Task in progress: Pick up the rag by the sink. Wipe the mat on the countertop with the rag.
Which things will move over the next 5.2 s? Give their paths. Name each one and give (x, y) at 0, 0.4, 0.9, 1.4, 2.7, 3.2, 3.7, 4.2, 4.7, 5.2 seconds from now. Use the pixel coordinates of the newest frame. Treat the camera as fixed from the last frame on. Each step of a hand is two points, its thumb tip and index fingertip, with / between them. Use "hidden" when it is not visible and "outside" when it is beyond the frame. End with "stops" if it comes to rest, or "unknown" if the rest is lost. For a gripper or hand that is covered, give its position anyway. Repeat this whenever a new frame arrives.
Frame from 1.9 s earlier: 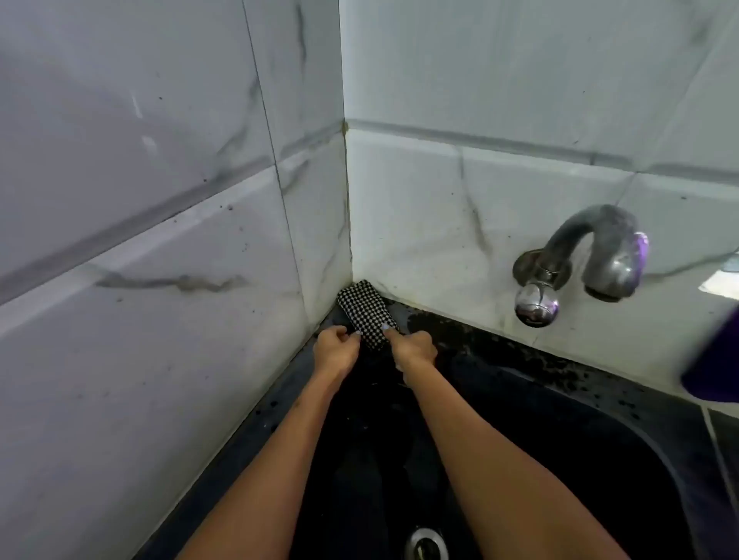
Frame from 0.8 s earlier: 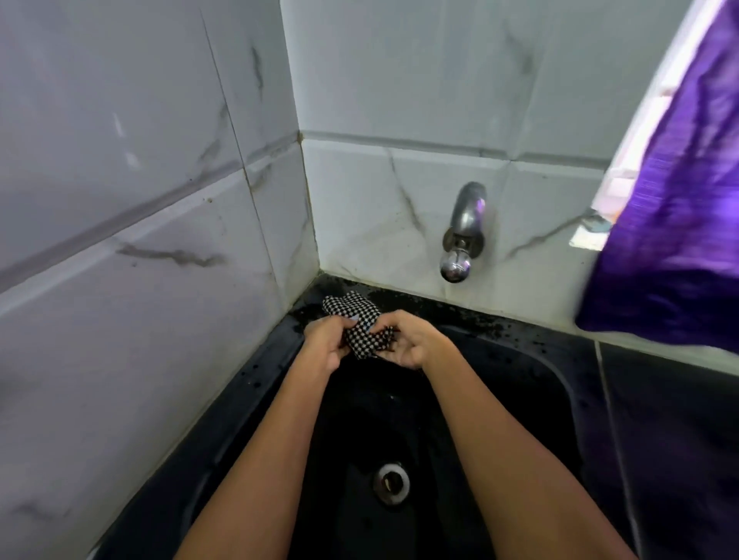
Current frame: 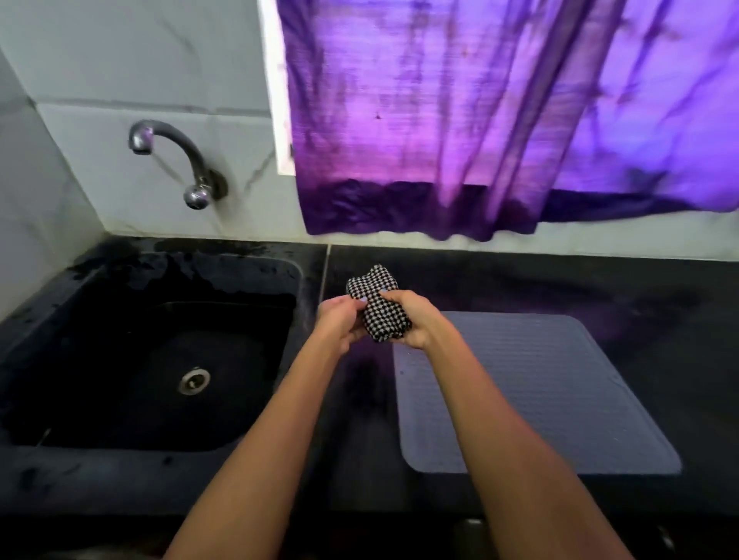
black-and-white checkered rag: (379, 304) (461, 350) (423, 338) (418, 350) (415, 330) (418, 325) (426, 324) (451, 299) (445, 321) (479, 293)
left hand: (363, 304)/(368, 300) (391, 371)/(392, 359) (406, 394)/(397, 358) (405, 385)/(394, 350) stops
right hand: (377, 297)/(372, 302) (458, 346)/(456, 341) (432, 361)/(431, 330) (417, 378)/(418, 349) (402, 368)/(410, 328) (430, 338)/(421, 320) (426, 350)/(424, 318) (464, 308)/(456, 299) (445, 344)/(444, 317) (490, 312)/(482, 298)

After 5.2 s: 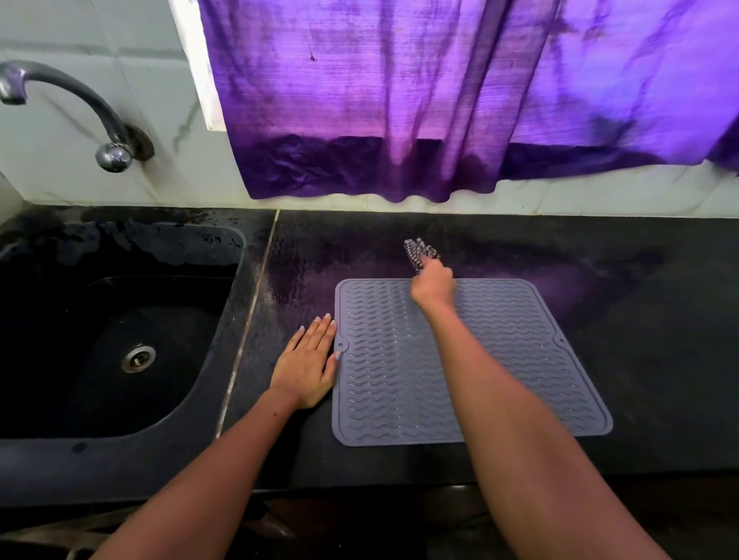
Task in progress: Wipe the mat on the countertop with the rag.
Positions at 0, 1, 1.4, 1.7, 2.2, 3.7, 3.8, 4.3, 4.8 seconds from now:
black-and-white checkered rag: (420, 256) (432, 275) (427, 287) (460, 272) (444, 287) (487, 289) (486, 288) (521, 257) (508, 284)
right hand: (430, 276)/(425, 261) (442, 298)/(434, 271) (438, 314)/(426, 285) (465, 274)/(460, 261) (448, 307)/(442, 281) (489, 302)/(489, 288) (489, 305)/(488, 283) (531, 274)/(524, 266) (519, 304)/(508, 286)

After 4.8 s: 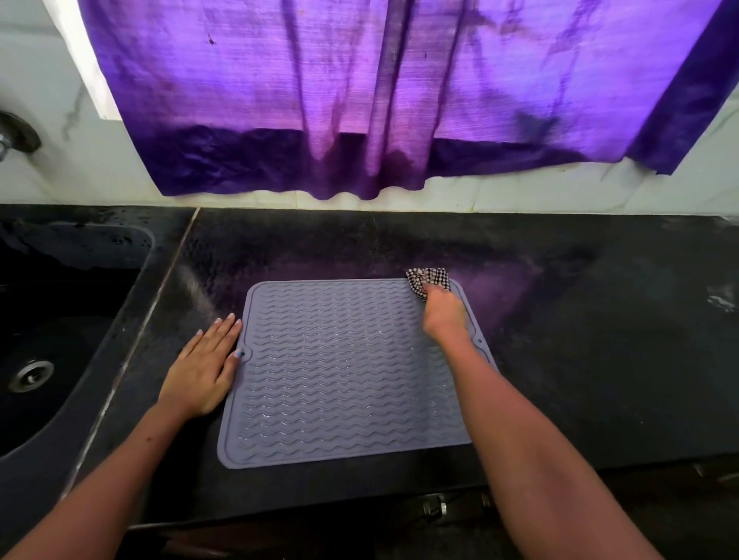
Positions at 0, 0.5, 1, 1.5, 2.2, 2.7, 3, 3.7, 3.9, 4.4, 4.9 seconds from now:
black-and-white checkered rag: (428, 284) (447, 294) (459, 302) (444, 311) (431, 322) (439, 322) (388, 321) (369, 325) (363, 334) (348, 312) (328, 323)
right hand: (437, 305)/(429, 285) (456, 314)/(451, 297) (466, 299)/(460, 288) (437, 332)/(444, 301) (433, 347)/(433, 308) (446, 320)/(443, 304) (377, 345)/(394, 311) (364, 344)/(370, 319) (356, 355)/(364, 319) (331, 338)/(348, 307) (327, 341)/(329, 315)

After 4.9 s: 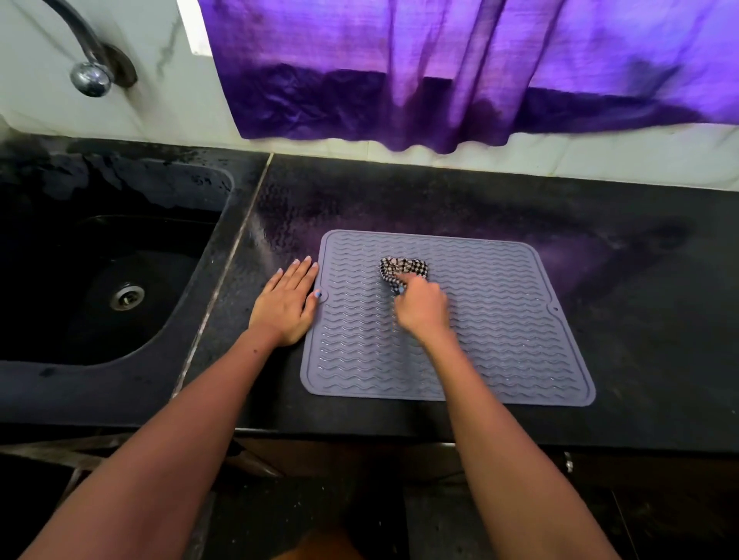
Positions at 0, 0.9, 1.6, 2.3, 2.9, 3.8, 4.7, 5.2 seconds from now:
black-and-white checkered rag: (403, 275) (380, 268) (359, 265) (337, 280) (340, 299) (336, 322) (328, 327) (358, 328)
right hand: (402, 292)/(403, 267) (386, 278)/(383, 259) (352, 287)/(361, 261) (334, 311)/(333, 273) (332, 324)/(341, 293) (304, 364)/(320, 310) (317, 364)/(324, 317) (355, 354)/(360, 319)

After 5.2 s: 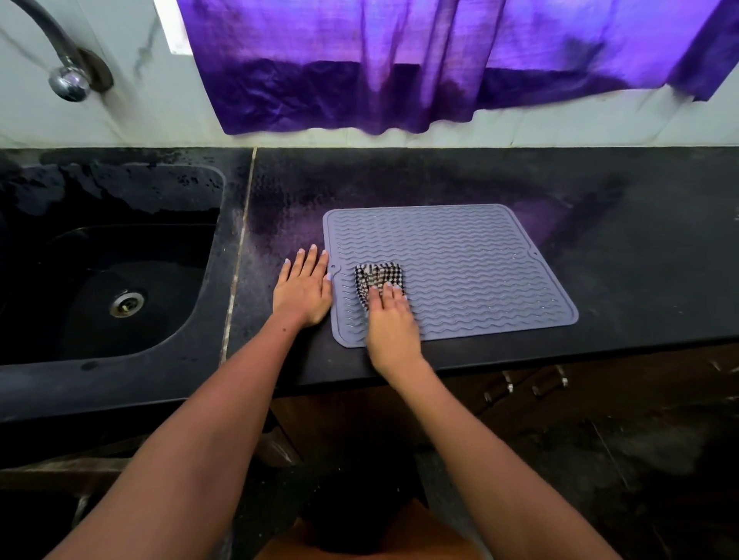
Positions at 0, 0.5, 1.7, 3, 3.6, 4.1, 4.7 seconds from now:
black-and-white checkered rag: (379, 284) (396, 284) (436, 285) (458, 282) (483, 287) (512, 269) (494, 275)
right hand: (381, 305)/(378, 277) (409, 287)/(401, 272) (428, 308)/(437, 278) (462, 305)/(454, 270) (483, 317)/(485, 278) (518, 280)/(520, 261) (486, 302)/(490, 267)

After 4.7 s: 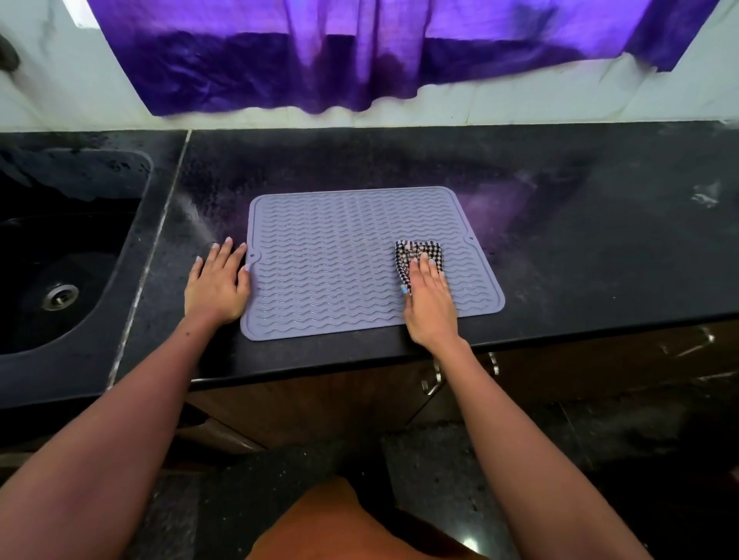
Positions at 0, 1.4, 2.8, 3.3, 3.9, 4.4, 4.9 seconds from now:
black-and-white checkered rag: (418, 262) (459, 256) (473, 260) (476, 261) (488, 244) (469, 258) (436, 276)
right hand: (409, 290)/(415, 254) (454, 281)/(460, 242) (475, 283)/(470, 254) (473, 292)/(473, 257) (488, 267)/(489, 241) (473, 280)/(470, 255) (433, 308)/(441, 272)

